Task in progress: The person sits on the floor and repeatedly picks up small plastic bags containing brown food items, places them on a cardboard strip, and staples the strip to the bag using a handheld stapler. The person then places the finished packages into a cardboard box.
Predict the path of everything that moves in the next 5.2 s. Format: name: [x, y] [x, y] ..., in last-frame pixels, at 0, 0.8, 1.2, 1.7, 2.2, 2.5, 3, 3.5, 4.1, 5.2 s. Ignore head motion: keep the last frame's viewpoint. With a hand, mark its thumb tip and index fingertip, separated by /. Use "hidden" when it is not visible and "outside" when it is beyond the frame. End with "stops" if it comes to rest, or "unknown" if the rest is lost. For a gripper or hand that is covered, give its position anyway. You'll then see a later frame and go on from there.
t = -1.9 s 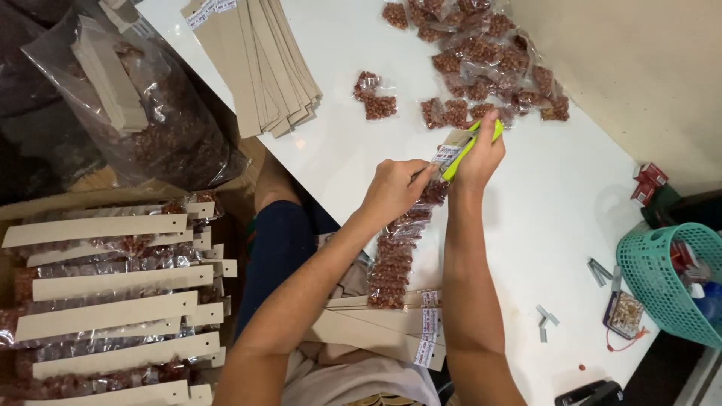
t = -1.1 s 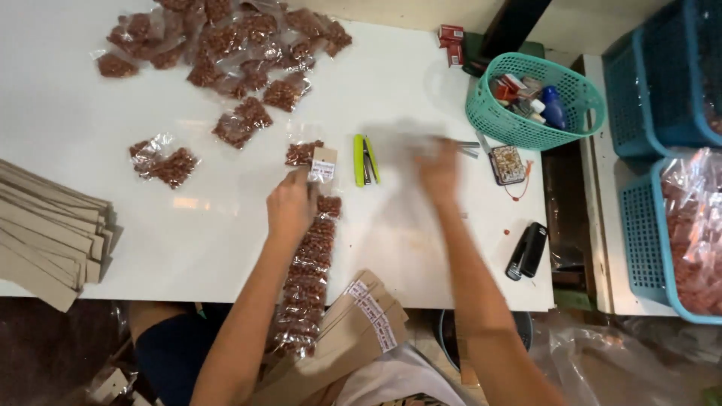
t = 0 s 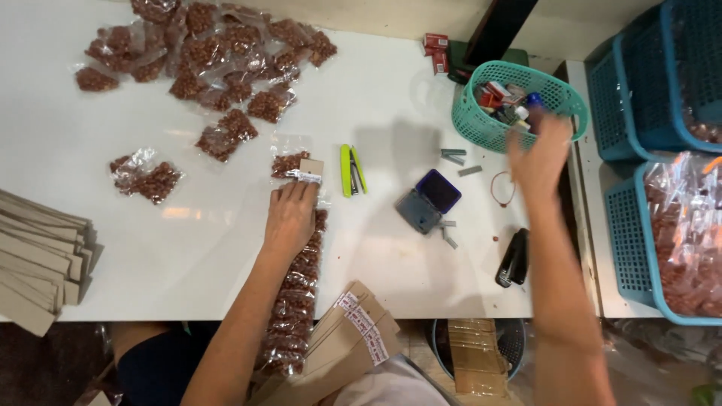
cardboard strip filled with peanut packets: [298, 274] [296, 290] [297, 289] [285, 282] [281, 297] [281, 297] [280, 298] [281, 298] [283, 300] [302, 285]
ink pad tin with patterned lid: [429, 201] [429, 201] [429, 201] [429, 201] [429, 201] [429, 201] [429, 201] [429, 201] [429, 201] [440, 191]
date stamp with red handle: hidden [533, 115] [457, 179] [416, 176] [305, 193] [303, 192] [298, 195] [296, 197] [298, 205] [456, 188]
left hand: [308, 205]/[316, 190] [320, 217]/[315, 204] [320, 220]/[306, 205] [327, 237]/[305, 217] [327, 242]/[306, 221] [326, 242]/[306, 220] [325, 243]/[306, 221] [326, 244]/[308, 221] [327, 244]/[308, 224] [304, 222]/[291, 207]
right hand: [512, 130]/[531, 115] [543, 119]/[542, 95] [444, 181]/[455, 166] [410, 185]/[415, 160] [303, 190]/[298, 168] [297, 191]/[293, 169] [293, 196]/[288, 174] [291, 197]/[288, 176] [295, 211]/[289, 197] [448, 195]/[455, 182]

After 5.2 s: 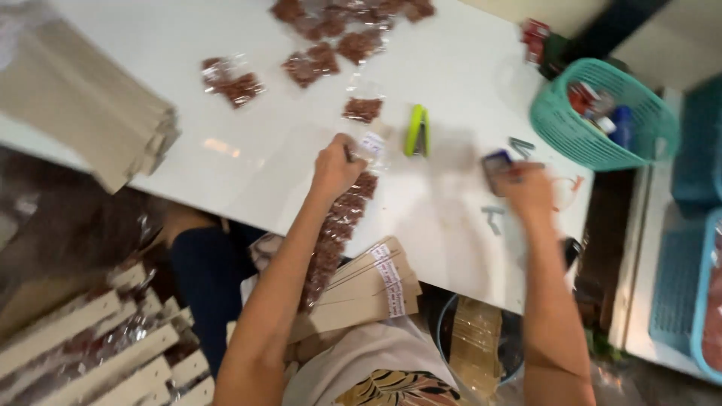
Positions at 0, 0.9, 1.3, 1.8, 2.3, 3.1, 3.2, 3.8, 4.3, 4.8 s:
lime green stapler: [417, 131] [417, 131] [417, 131] [414, 110] outside [332, 185] [334, 180] [323, 168] [332, 158] [316, 151]
cardboard strip filled with peanut packets: [342, 222] outside hidden hidden hidden hidden hidden hidden hidden hidden
date stamp with red handle: [513, 175] [536, 183] [545, 186] stops
cardboard strip with white label: hidden hidden [308, 332] [321, 307] [206, 211] [131, 170] [131, 156] [203, 93] [217, 100] [267, 99]
small peanut packet: [362, 108] [362, 108] [362, 108] [362, 108] [362, 108] [334, 148] [335, 148] [312, 212] [310, 205] hidden
left hand: [361, 163]/[352, 146] outside [253, 342]/[221, 315] [286, 335]/[279, 306] [190, 288]/[202, 287] [207, 236]/[197, 219] [221, 222]/[219, 218] [262, 180]/[265, 170] [281, 199]/[282, 192] [297, 197]/[296, 193]
right hand: [504, 178]/[516, 167] [449, 151]/[456, 137] [383, 191]/[379, 181] [401, 109]/[419, 101] outside [328, 201]/[328, 165] [339, 194]/[339, 167] [294, 191]/[302, 178] [310, 129]/[311, 148] [299, 112]/[303, 133]

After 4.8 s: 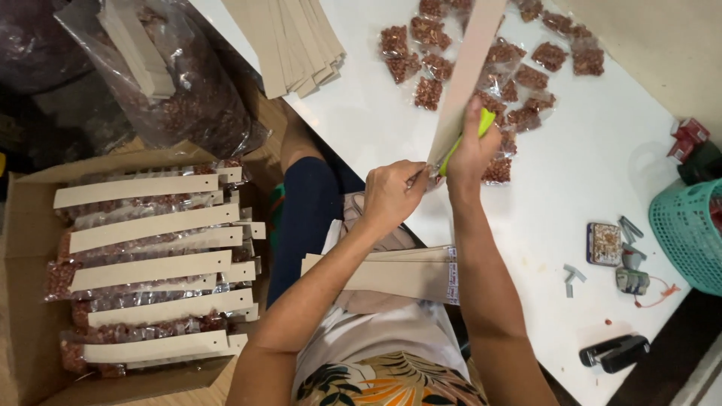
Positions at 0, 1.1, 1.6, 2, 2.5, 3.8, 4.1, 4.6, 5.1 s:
lime green stapler: [466, 141] [470, 170] [484, 143] [505, 133] [487, 141] [475, 144] [470, 141] [497, 138] [462, 148]
cardboard strip with white label: [464, 79] [432, 56] [486, 77] [457, 83] [406, 90] [477, 86] [468, 89] [414, 102] [420, 99]
small peanut packet: [496, 169] [434, 178] [449, 191] [442, 197] [428, 188] hidden hidden hidden hidden
small peanut packet: [505, 143] [505, 143] hidden hidden hidden [439, 189] [436, 195] [417, 181] hidden
small peanut packet: hidden hidden hidden hidden hidden hidden hidden [481, 116] [422, 176]
left hand: [428, 172]/[428, 168] [423, 155]/[420, 154] [444, 169]/[448, 168] [433, 178]/[433, 173] [414, 164]/[410, 154] [436, 167]/[439, 164] [434, 170]/[439, 171] [405, 157]/[405, 154] [416, 156]/[413, 151]
right hand: [475, 102]/[460, 122] [440, 175]/[450, 174] [501, 94]/[492, 116] [478, 118]/[487, 127] [472, 142]/[509, 129] [488, 100]/[474, 118] [479, 97]/[467, 111] [489, 141]/[500, 126] [433, 153]/[440, 141]

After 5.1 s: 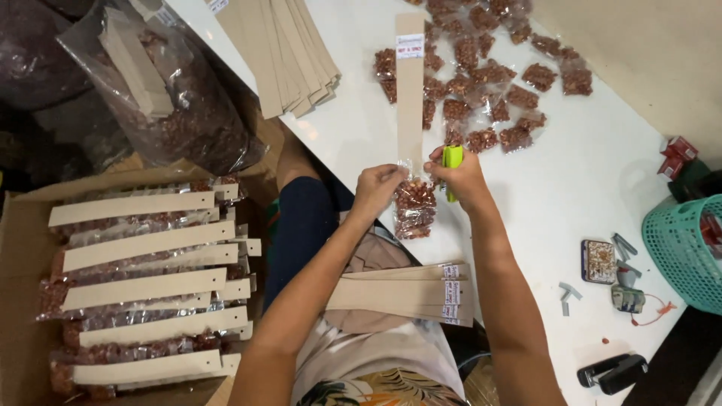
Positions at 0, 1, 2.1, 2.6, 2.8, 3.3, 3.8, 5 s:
lime green stapler: [452, 165] [511, 124] [508, 195] [448, 162] [456, 167] [460, 154] [500, 154] [471, 143]
cardboard strip with white label: [411, 117] [403, 138] [403, 145] [411, 141] [414, 140] [444, 140] [405, 149] [450, 149]
small peanut packet: [413, 228] [418, 240] [423, 247] [422, 248] [422, 246] [424, 249] [426, 251] hidden
small peanut packet: [414, 192] [415, 203] [415, 206] hidden hidden hidden hidden hidden
small peanut packet: [516, 138] [530, 119] [465, 194] [420, 196] [420, 195] [431, 203] [417, 196] hidden
small peanut packet: [482, 140] [482, 140] [482, 140] [482, 140] [482, 140] [482, 140] [467, 157] [436, 193]
left hand: [407, 172]/[405, 167] [404, 178]/[404, 178] [400, 178]/[399, 171] [406, 174]/[410, 176] [407, 176]/[410, 178] [424, 184]/[428, 186] [402, 169]/[400, 166] [438, 168]/[439, 169]
right hand: [424, 170]/[431, 158] [494, 128]/[519, 113] [484, 194]/[488, 186] [425, 169]/[429, 160] [430, 167]/[437, 162] [462, 111]/[451, 129] [476, 153]/[485, 155] [481, 102]/[467, 120]

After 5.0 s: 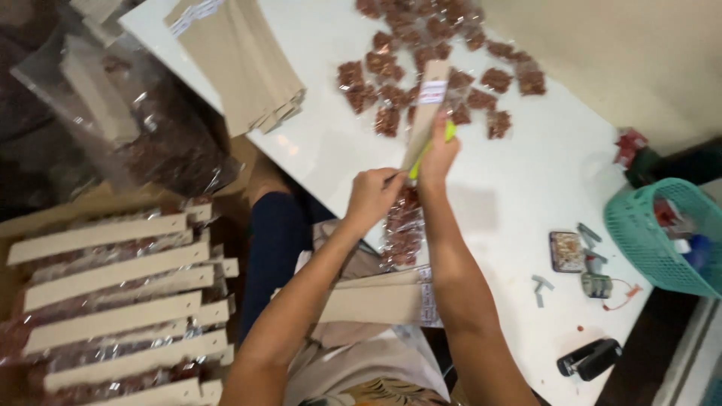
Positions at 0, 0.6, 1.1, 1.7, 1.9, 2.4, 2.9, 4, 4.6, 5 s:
lime green stapler: [434, 149] [500, 152] [468, 177] [464, 154] [449, 150] [398, 118] [439, 140] [415, 132] [448, 138] [448, 146]
cardboard strip with white label: [415, 156] [378, 170] [394, 162] [411, 164] [424, 165] [369, 177] [366, 181] [395, 173] [380, 181] [378, 183]
small peanut packet: [406, 200] [390, 198] hidden hidden hidden hidden hidden hidden hidden hidden
small peanut packet: [498, 123] [488, 139] [425, 200] [411, 196] [421, 199] [379, 196] [375, 192] hidden hidden hidden
small peanut packet: [387, 121] [387, 121] [387, 121] [387, 121] [387, 121] [386, 124] [395, 150] [394, 182] [382, 182] [380, 184]
small peanut packet: hidden hidden hidden hidden hidden hidden hidden hidden [427, 138] [416, 151]
left hand: [405, 175]/[406, 176] [377, 176]/[377, 180] [390, 172]/[391, 165] [403, 172]/[404, 170] [414, 176]/[415, 176] [358, 175]/[362, 176] [353, 169]/[354, 161] [384, 166]/[391, 166] [364, 160]/[363, 159] [363, 162]/[365, 158]
right hand: [440, 109]/[429, 127] [493, 151]/[504, 147] [436, 187]/[442, 174] [471, 121]/[454, 137] [462, 109]/[445, 122] [376, 121]/[394, 115] [419, 144]/[424, 135] [415, 84]/[410, 107] [439, 144]/[445, 128] [432, 146]/[435, 138]

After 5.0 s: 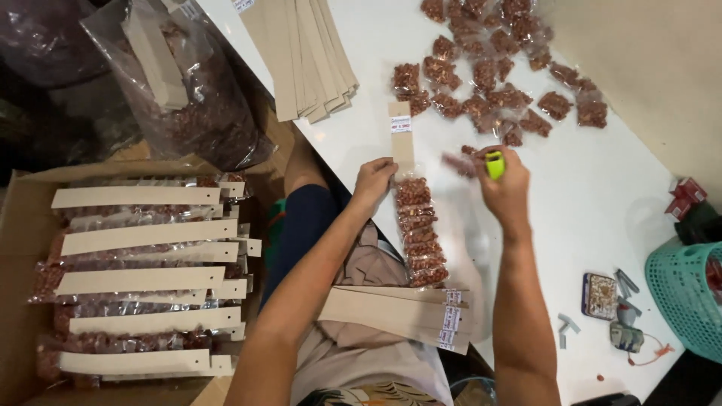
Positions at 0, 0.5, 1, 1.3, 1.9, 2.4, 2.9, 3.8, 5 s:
lime green stapler: [494, 166] [460, 144] [480, 137] [472, 138] [495, 164] [517, 203] [481, 209] [477, 145] [474, 229]
cardboard strip with white label: [411, 189] [422, 187] [440, 190] [439, 192] [412, 201] [414, 203] [415, 204] [432, 200] [387, 180]
small peanut packet: [459, 165] [424, 177] [444, 184] [441, 184] [411, 184] [412, 186] [412, 184] hidden hidden
small peanut packet: hidden hidden hidden hidden [470, 175] [457, 204] [455, 195] [434, 177] [373, 147]
left hand: [400, 166]/[402, 162] [421, 161]/[414, 156] [436, 162]/[438, 162] [434, 164]/[438, 166] [401, 164]/[398, 158] [401, 165]/[397, 159] [400, 163]/[395, 159] [431, 156]/[432, 157] [356, 130]/[356, 144]
right hand: [477, 163]/[481, 155] [437, 147]/[440, 142] [497, 94]/[480, 114] [491, 95]/[471, 112] [469, 177]/[486, 173] [490, 204]/[499, 197] [458, 217]/[466, 217] [445, 148]/[455, 137] [454, 231]/[454, 228]

